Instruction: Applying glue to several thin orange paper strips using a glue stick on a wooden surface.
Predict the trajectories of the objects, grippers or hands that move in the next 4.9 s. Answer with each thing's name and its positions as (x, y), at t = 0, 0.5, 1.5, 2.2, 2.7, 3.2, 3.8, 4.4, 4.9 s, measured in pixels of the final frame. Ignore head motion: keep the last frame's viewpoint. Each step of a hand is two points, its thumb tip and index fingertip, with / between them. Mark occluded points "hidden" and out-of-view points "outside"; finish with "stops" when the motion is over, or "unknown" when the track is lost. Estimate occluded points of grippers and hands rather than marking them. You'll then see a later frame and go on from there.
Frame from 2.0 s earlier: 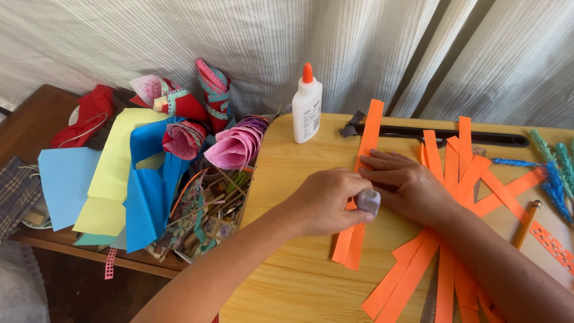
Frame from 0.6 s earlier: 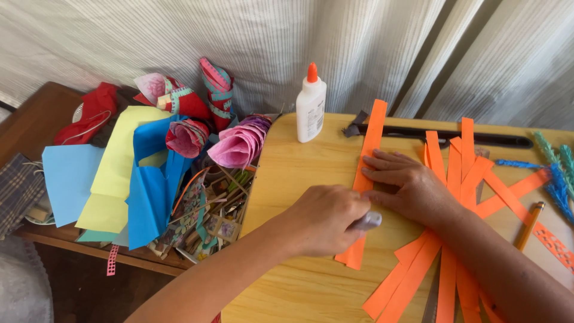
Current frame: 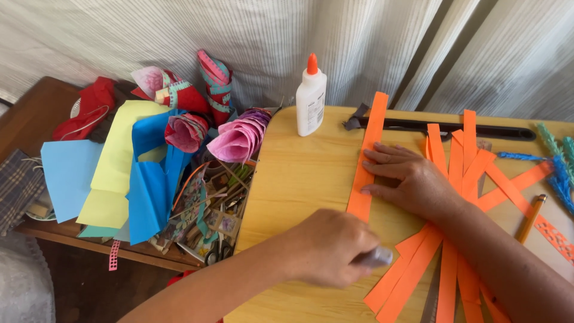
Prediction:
small gray-purple block: (376, 257) (376, 261) (365, 268) (357, 192) (360, 146) (358, 131) (362, 143) (365, 123) (391, 113)
orange paper strip: (364, 179) (364, 181) (364, 182) (370, 184) (375, 185) (381, 199) (381, 201) (390, 205) (396, 201)
orange paper strip: hidden hidden hidden (360, 218) (371, 190) hidden hidden (390, 207) hidden
left hand: (366, 267)/(358, 256) (375, 265)/(352, 263) (362, 277)/(354, 263) (362, 200)/(363, 191) (367, 150)/(369, 146) (367, 136)/(371, 128) (374, 144)/(370, 132) (376, 122)/(373, 125) (402, 109)/(391, 114)
right hand: (363, 192)/(363, 166) (367, 193)/(363, 163) (363, 192)/(364, 167) (379, 181)/(377, 159) (374, 180)/(372, 158) (377, 186)/(381, 169) (375, 179)/(381, 155) (387, 161)/(406, 134) (386, 163)/(405, 133)

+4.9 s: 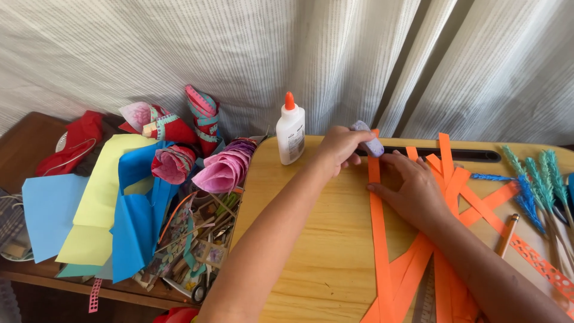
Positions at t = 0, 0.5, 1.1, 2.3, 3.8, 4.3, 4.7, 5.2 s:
small gray-purple block: (368, 139) (381, 131) (366, 142) (362, 141) (369, 134) (301, 236) (305, 245) (306, 250)
orange paper strip: (378, 224) (377, 215) (358, 213) (361, 210) (342, 215) (340, 206) stops
orange paper strip: hidden hidden (353, 206) (343, 213) (332, 219) (330, 213) stops
left hand: (377, 136)/(368, 140) (389, 128)/(381, 132) (373, 143)/(366, 145) (372, 142)/(364, 144) (375, 141)/(367, 151) (309, 239)/(306, 247) (315, 249)/(300, 253) (317, 254)/(300, 258)
right hand: (366, 187)/(383, 158) (376, 181)/(391, 145) (380, 178)/(395, 142) (369, 199)/(356, 189) (347, 220)/(347, 218) (352, 217)/(347, 210) (348, 218)/(344, 209) (346, 217)/(342, 208)

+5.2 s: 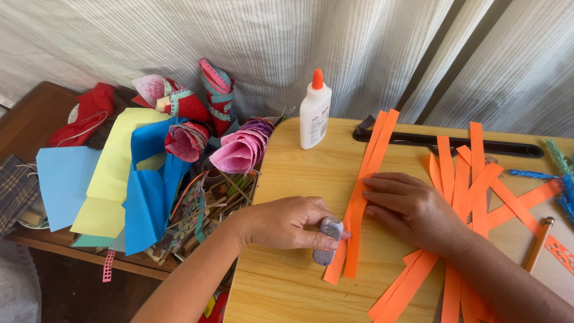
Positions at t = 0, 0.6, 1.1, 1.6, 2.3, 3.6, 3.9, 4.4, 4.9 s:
small gray-purple block: (327, 240) (378, 155) (376, 146) (363, 125) (376, 146) (331, 293) (331, 276) (393, 222) (377, 217)
orange paper strip: (361, 195) (361, 199) (361, 199) (363, 195) (366, 188) (363, 191) (368, 190) (379, 182) (345, 177)
orange paper strip: (353, 199) (354, 199) (354, 199) (355, 198) (356, 195) (355, 194) (358, 193) (374, 174) (301, 257)
left hand: (340, 246)/(320, 248) (376, 168)/(370, 161) (374, 157)/(372, 145) (374, 132)/(368, 130) (378, 159)/(381, 149) (332, 286)/(335, 285) (323, 282)/(338, 243) (373, 217)/(370, 213) (349, 207)/(336, 209)
right hand: (369, 207)/(365, 198) (362, 215)/(364, 199) (363, 217)/(364, 199) (372, 200)/(376, 175) (359, 202)/(396, 126) (367, 191)/(367, 147) (369, 189)/(368, 148) (463, 151)/(454, 117) (454, 169)/(456, 156)

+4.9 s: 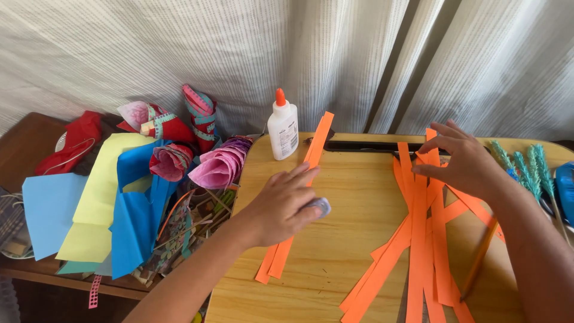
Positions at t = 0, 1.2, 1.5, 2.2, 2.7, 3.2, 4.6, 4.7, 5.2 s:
small gray-purple block: (318, 207) (318, 207) (318, 207) (318, 207) (316, 208) (315, 164) (348, 147) (345, 170) (357, 159)
orange paper strip: (305, 179) (306, 205) stops
orange paper strip: (270, 254) (296, 197) stops
orange paper strip: (434, 179) (403, 192) (412, 190) (365, 205) (343, 221) (337, 219) (338, 234) stops
orange paper strip: hidden (409, 184) (420, 184) (370, 214) (350, 234) (350, 221) (353, 240) stops
left hand: (320, 209)/(311, 214) (412, 140)/(402, 128) (423, 207)/(427, 198) (363, 246)/(366, 231) (319, 218)/(307, 207) (329, 182)/(324, 164) (356, 165)/(345, 161) (352, 191)/(344, 187) (359, 175)/(349, 172)
right hand: (418, 171)/(420, 159) (408, 148)/(407, 145) (431, 123)/(437, 133) (400, 143)/(397, 142) (354, 230)/(358, 193) (324, 311)/(328, 240) (334, 277)/(331, 258) stops

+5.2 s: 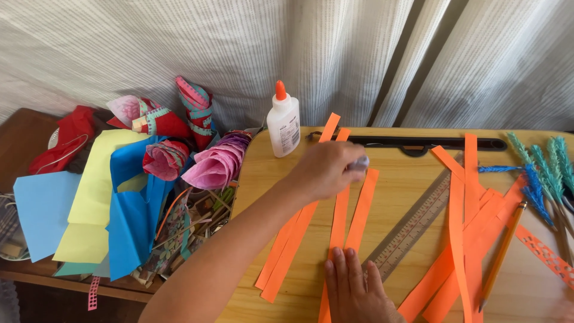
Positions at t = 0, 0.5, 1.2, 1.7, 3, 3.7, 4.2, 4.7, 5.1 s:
small gray-purple block: (359, 163) (357, 145) (368, 147) (364, 138) (361, 194) (358, 155) (360, 159) (359, 145) (367, 178)
left hand: (361, 175)/(350, 172) (354, 152)/(340, 153) (360, 152)/(354, 154) (364, 144)/(355, 148) (361, 209)/(351, 203) (361, 166)/(354, 163) (359, 170)/(349, 169) (363, 160)/(355, 158) (372, 196)/(366, 191)

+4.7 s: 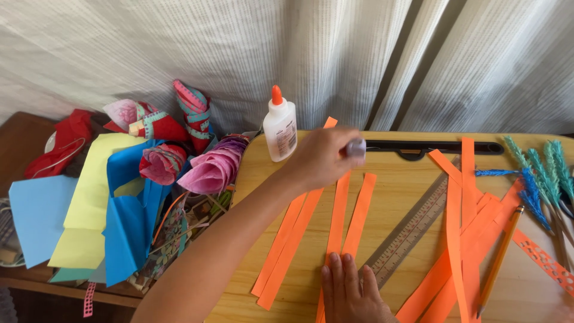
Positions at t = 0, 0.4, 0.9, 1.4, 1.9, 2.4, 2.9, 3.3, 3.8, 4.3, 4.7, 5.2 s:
small gray-purple block: (355, 149) (366, 183) (332, 134) (337, 208) (353, 194) (342, 221) (333, 264) (346, 205) (348, 204) (333, 187) (321, 245) (325, 240)
orange paper strip: (335, 240) (336, 239) (338, 230) (330, 242) (327, 242) (321, 261) (331, 220) (324, 248) (326, 244) (326, 241) (331, 227) (324, 257)
orange paper strip: (350, 248) (351, 247) (356, 231) (346, 246) (347, 247) (346, 250) (346, 243) (344, 250) stops
left hand: (361, 163)/(353, 161) (370, 199)/(364, 194) (347, 144)/(344, 131) (341, 219)/(339, 208) (347, 203)/(347, 197) (341, 234)/(332, 234) (335, 266)/(315, 268) (344, 211)/(330, 211) (344, 213)/(330, 213) (339, 204)/(338, 197) (321, 251)/(319, 249) (331, 247)/(316, 248)
right hand: (330, 285)/(327, 267) (331, 285)/(326, 266) (336, 295)/(329, 246) (356, 203)/(338, 183) (360, 201)/(342, 185) (364, 199)/(341, 175) stops

